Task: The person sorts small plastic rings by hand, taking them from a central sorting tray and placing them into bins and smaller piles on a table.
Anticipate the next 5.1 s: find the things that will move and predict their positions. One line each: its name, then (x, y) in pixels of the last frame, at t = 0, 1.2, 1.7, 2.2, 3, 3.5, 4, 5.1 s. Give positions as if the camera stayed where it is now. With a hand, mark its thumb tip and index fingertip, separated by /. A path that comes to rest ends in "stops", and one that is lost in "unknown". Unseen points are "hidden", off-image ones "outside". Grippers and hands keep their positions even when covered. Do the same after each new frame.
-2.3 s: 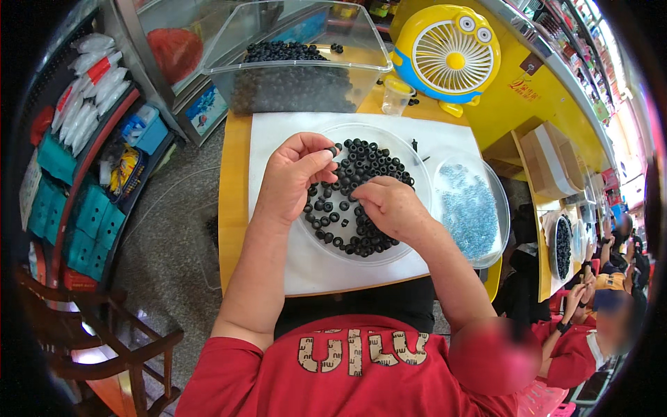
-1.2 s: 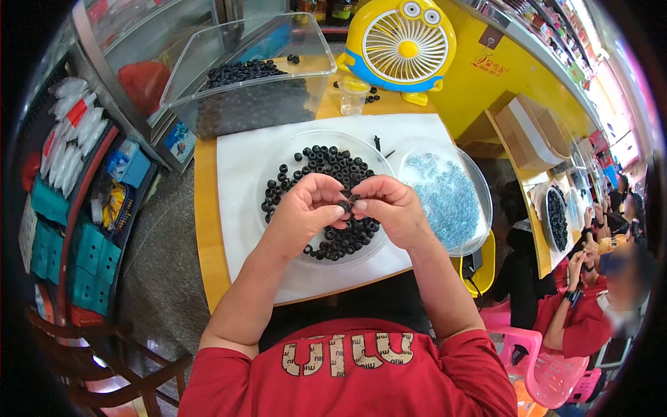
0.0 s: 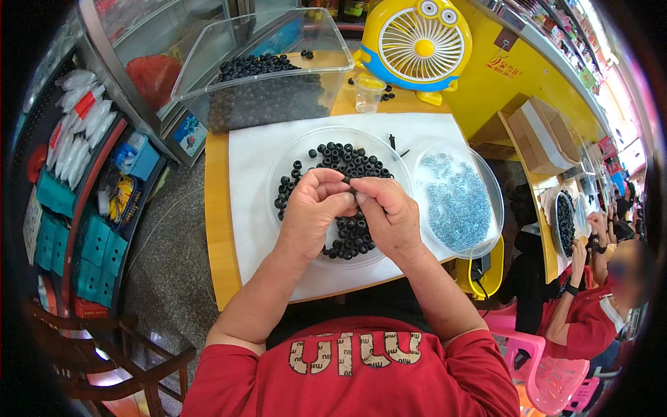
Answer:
black plastic bead: (352, 193) hidden (224, 51) hidden hidden hidden hidden hidden
black plastic bead: hidden hidden hidden hidden (343, 180) (348, 180) (349, 180) (296, 148)
left hand: (351, 192)/(344, 175) (358, 196)/(361, 193) (240, 58)/(234, 56) (311, 206)/(309, 201) (342, 182)/(345, 168) (346, 180)/(349, 168) (344, 176)/(346, 168) (286, 146)/(292, 135)
right hand: (368, 193)/(360, 180) (363, 203)/(362, 189) (443, 189)/(441, 174) (466, 201)/(463, 194) (431, 177)/(425, 170) (375, 181)/(374, 174) (371, 182)/(371, 176) (331, 225)/(333, 220)

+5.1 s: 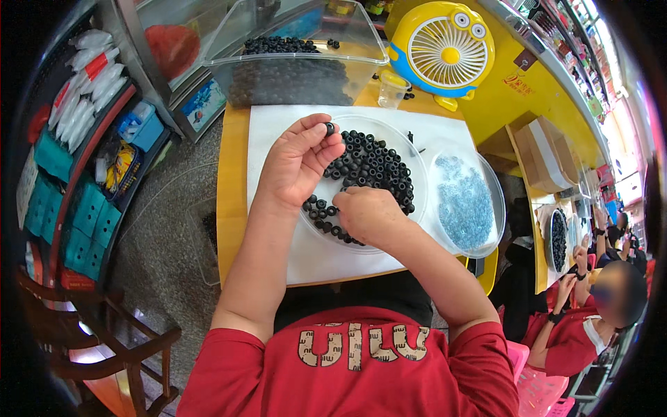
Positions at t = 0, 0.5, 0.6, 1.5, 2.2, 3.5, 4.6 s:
black plastic bead: (329, 128) (372, 167) (380, 173) (381, 172) (381, 175) (379, 179) hidden
left hand: (321, 125)/(327, 115) (368, 163)/(370, 150) (378, 173)/(379, 158) (381, 170)/(375, 157) (380, 172)/(369, 157) (381, 176)/(369, 165) (325, 46)/(318, 43)
right hand: (347, 210)/(348, 206) (402, 171)/(399, 165) (406, 170)/(402, 163) (394, 172)/(391, 163) (388, 182)/(390, 162) (385, 185)/(389, 169) (455, 177)/(457, 163)

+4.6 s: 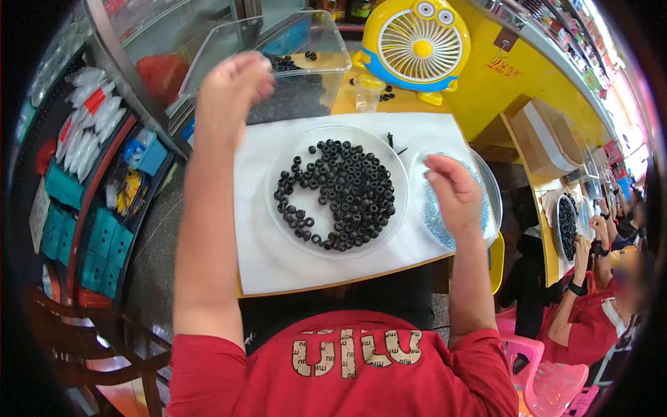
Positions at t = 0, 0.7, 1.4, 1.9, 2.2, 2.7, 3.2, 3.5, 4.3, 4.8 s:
black plastic bead: hidden (314, 204) (339, 180) (345, 193) (346, 196) (343, 195) (346, 198) (346, 193) (333, 185) (337, 186)
left hand: (271, 70)/(269, 67) (310, 207)/(314, 200) (339, 180)/(343, 164) (345, 196)/(346, 177) (347, 200)/(348, 180) (345, 201)/(344, 180) (347, 200)/(349, 182) (347, 197)/(350, 180) (335, 187)/(338, 177) (336, 189)/(338, 179)
right hand: (430, 174)/(431, 160) (450, 195)/(449, 186) (423, 182)/(419, 174) (361, 189)/(357, 184) (360, 190)/(358, 184) (366, 195)/(363, 187) (361, 198)/(359, 191) (374, 197)/(369, 190) (451, 192)/(445, 185) (431, 177)/(427, 171)

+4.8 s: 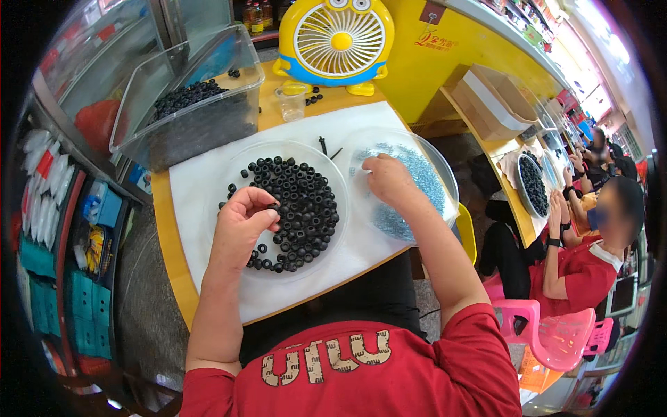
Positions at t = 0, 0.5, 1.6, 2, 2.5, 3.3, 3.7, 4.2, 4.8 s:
black plastic bead: (275, 207) (280, 209) (288, 210) (216, 177) (233, 182) (226, 182) (232, 182) stops
left hand: (275, 210)/(275, 200) (279, 210)/(279, 198) (288, 212)/(284, 194) (221, 180)/(220, 171) (232, 183)/(230, 174) (225, 183)/(223, 174) (232, 183)/(230, 174) stops
right hand: (377, 172)/(372, 166) (386, 163)/(383, 160) (302, 212)/(292, 200) (300, 225)/(290, 215) (305, 200)/(293, 189) (313, 252)/(300, 246) (309, 196)/(297, 188) (297, 193)/(286, 191) (268, 212)/(267, 207)

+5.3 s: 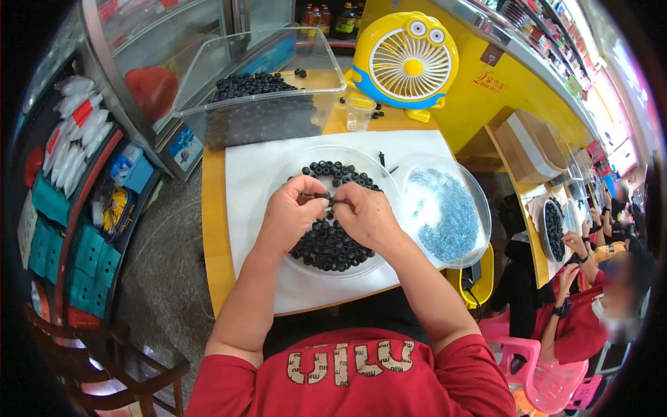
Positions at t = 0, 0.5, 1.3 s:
black plastic bead: (326, 197) (333, 201) (347, 211)
left hand: (325, 196)/(324, 186) (335, 201)/(333, 190) (345, 210)/(345, 199)
right hand: (344, 201)/(344, 196) (362, 203)/(360, 196) (360, 209)/(357, 204)

